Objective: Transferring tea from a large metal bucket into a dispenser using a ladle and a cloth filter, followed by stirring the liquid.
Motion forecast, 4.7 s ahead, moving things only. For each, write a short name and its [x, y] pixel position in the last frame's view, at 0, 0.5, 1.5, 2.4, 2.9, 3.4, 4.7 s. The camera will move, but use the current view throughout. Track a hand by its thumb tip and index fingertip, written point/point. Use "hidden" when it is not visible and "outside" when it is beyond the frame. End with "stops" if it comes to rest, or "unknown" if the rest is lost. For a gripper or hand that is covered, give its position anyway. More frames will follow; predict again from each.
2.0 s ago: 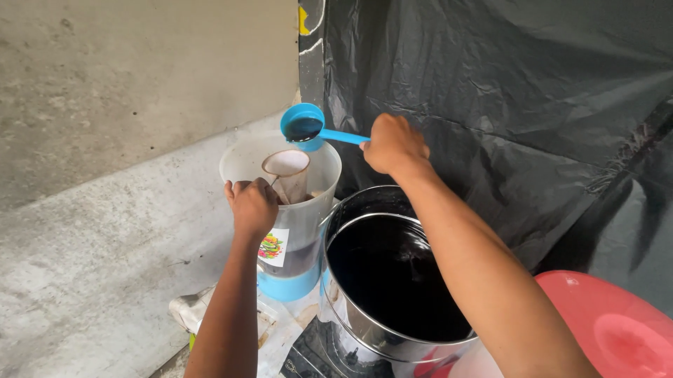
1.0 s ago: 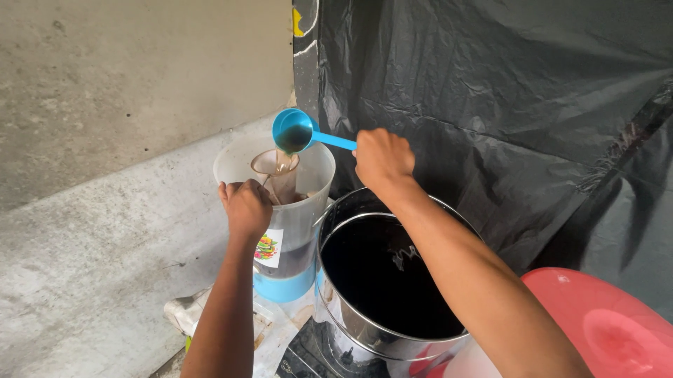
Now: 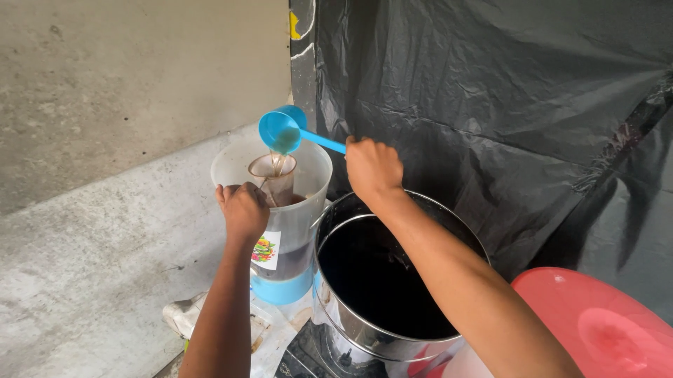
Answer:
blue plastic ladle: [302, 132] [301, 127] [410, 196] [422, 211] [416, 216] stops
left hand: [259, 195]/[259, 198] [259, 192]/[260, 198] [245, 203]/[258, 200] [244, 198]/[258, 198] stops
right hand: [361, 157]/[354, 149] [362, 161]/[367, 151] [501, 178]/[517, 191] [508, 198]/[547, 206] [496, 201]/[537, 209] [493, 202]/[524, 211] [490, 204]/[523, 211]

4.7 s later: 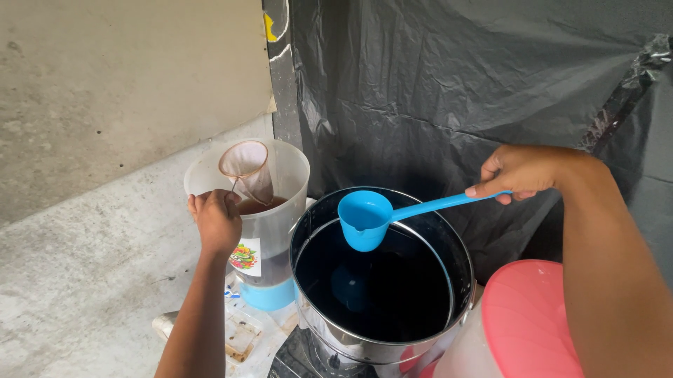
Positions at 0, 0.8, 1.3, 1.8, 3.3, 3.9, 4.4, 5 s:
blue plastic ladle: [392, 215] [389, 215] [389, 215] [391, 213] [380, 234] [380, 235] [385, 238] [389, 224]
right hand: [468, 196]/[501, 202] [467, 197]/[494, 204] [467, 197]/[492, 204] [470, 197]/[494, 203] [455, 228]/[459, 210] [452, 232]/[457, 213] [453, 231]/[459, 216] [457, 214]/[455, 210]

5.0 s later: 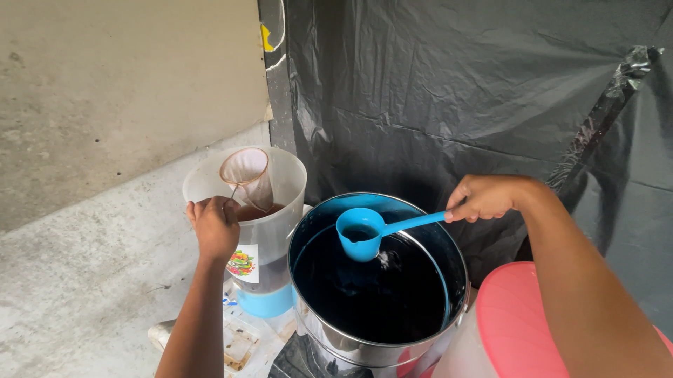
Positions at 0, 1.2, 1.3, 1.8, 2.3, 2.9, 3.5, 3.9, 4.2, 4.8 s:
blue plastic ladle: [384, 229] [328, 146] [320, 141] [280, 138] [278, 141] [274, 140] [271, 138] [278, 131] [306, 127] [300, 172]
cloth filter with wire handle: [247, 176] [254, 181] [255, 180] [253, 179] [252, 181] [249, 181] [249, 181] [249, 178] [246, 174] [233, 146]
left hand: [229, 204]/[238, 210] [240, 202]/[244, 208] [242, 202]/[245, 207] [238, 203]/[245, 207] [238, 202]/[244, 209] [237, 203]/[242, 209] [236, 204]/[241, 209] [235, 202]/[242, 206] [229, 194]/[237, 199] [213, 164]/[225, 169]
right hand: [449, 218]/[448, 214] [384, 160]/[399, 155] [374, 153]/[388, 146] [326, 154]/[336, 150] [322, 159]/[333, 155] [324, 163]/[328, 143] [326, 164]/[325, 143] [331, 168]/[336, 154] [346, 169]/[345, 178] [341, 189]/[341, 201]

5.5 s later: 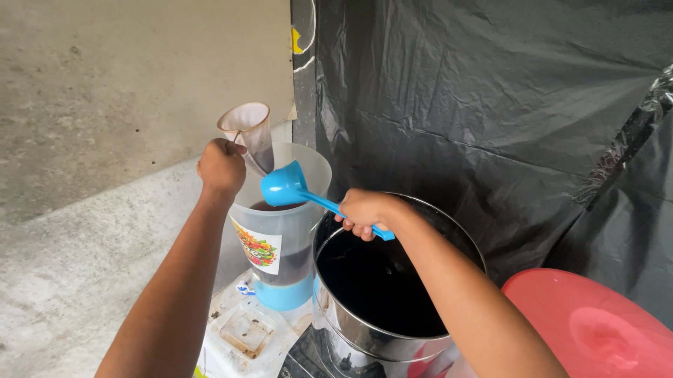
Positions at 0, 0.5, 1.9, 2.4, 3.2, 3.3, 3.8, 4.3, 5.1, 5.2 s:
blue plastic ladle: [305, 194] [277, 200] [285, 185] [288, 183] [296, 182] [297, 181] [301, 181] [300, 178] [304, 181] [304, 183]
cloth filter with wire handle: [249, 131] [249, 131] [255, 130] [256, 129] [256, 140] [256, 139] [259, 142] [254, 146] [248, 156] [245, 153]
left hand: [229, 149]/[242, 152] [233, 142]/[240, 144] [232, 150]/[238, 154] [233, 149]/[239, 152] [228, 158]/[239, 162] [229, 157]/[241, 164] [231, 159]/[244, 168] [226, 162]/[238, 171] [227, 170]/[238, 177] [224, 166]/[235, 172]
right hand: [343, 210]/[340, 221] [303, 212]/[302, 215] [296, 206]/[289, 217] [298, 207]/[291, 214] [305, 207]/[302, 214] [308, 205]/[303, 212] [310, 205]/[309, 211] [317, 205]/[314, 210] [322, 210]/[328, 214] [323, 213]/[330, 222]

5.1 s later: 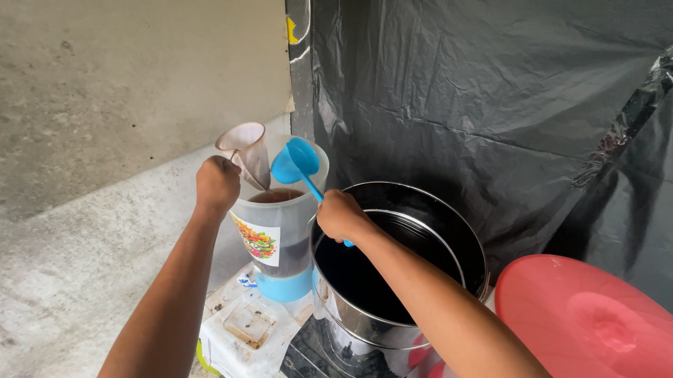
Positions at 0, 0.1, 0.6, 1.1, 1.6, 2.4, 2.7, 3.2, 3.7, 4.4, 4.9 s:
blue plastic ladle: [303, 174] [302, 176] [283, 191] [284, 183] [294, 178] [299, 160] [305, 166] [290, 187] [271, 187] [288, 173] [287, 187]
cloth filter with wire handle: [246, 150] [243, 147] [246, 116] [255, 117] [257, 129] [258, 153] [256, 140] [242, 116] [247, 112] [252, 125] [256, 143]
left hand: [225, 165]/[237, 172] [223, 160]/[233, 167] [227, 132]/[236, 136] [231, 139]/[244, 141] [231, 150]/[244, 154] [234, 165]/[247, 171] [232, 154]/[244, 160] [225, 136]/[240, 140] [228, 130]/[244, 136] [226, 148]/[239, 152] [234, 164]/[246, 168]
right hand: [322, 202]/[328, 207] [322, 206]/[331, 215] [302, 210]/[298, 217] [296, 201]/[288, 209] [306, 200]/[298, 206] [310, 201]/[313, 197] [316, 203]/[321, 208] [308, 212]/[309, 221] [287, 205]/[279, 208] [300, 199]/[289, 204] [304, 204]/[302, 207]

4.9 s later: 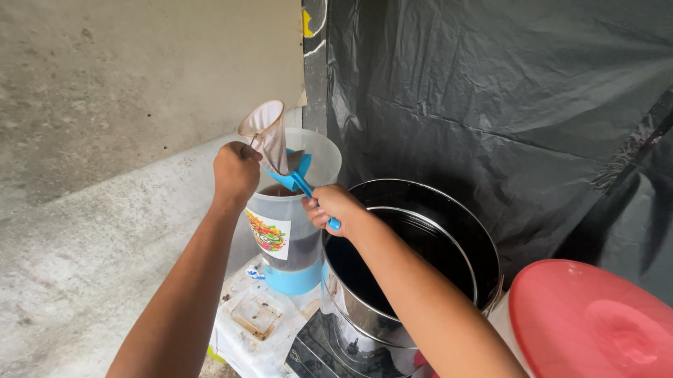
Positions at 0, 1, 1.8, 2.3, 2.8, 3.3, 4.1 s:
blue plastic ladle: [297, 177] [301, 175] [315, 171] [285, 182] [291, 175] [299, 168] [297, 164]
cloth filter with wire handle: [267, 132] [275, 158] [260, 116] [265, 114] [266, 124] [269, 137] [268, 144]
left hand: [245, 153]/[256, 157] [261, 176]/[266, 181] [245, 142]/[255, 140] [245, 135]/[261, 138] [238, 151]/[255, 154] [243, 167]/[258, 171] [246, 174]/[258, 174]
right hand: [312, 195]/[310, 198] [319, 185]/[318, 187] [330, 196]/[336, 206] [303, 195]/[294, 194] [308, 191]/[306, 194] [314, 188]/[315, 191] [315, 192]/[308, 197]

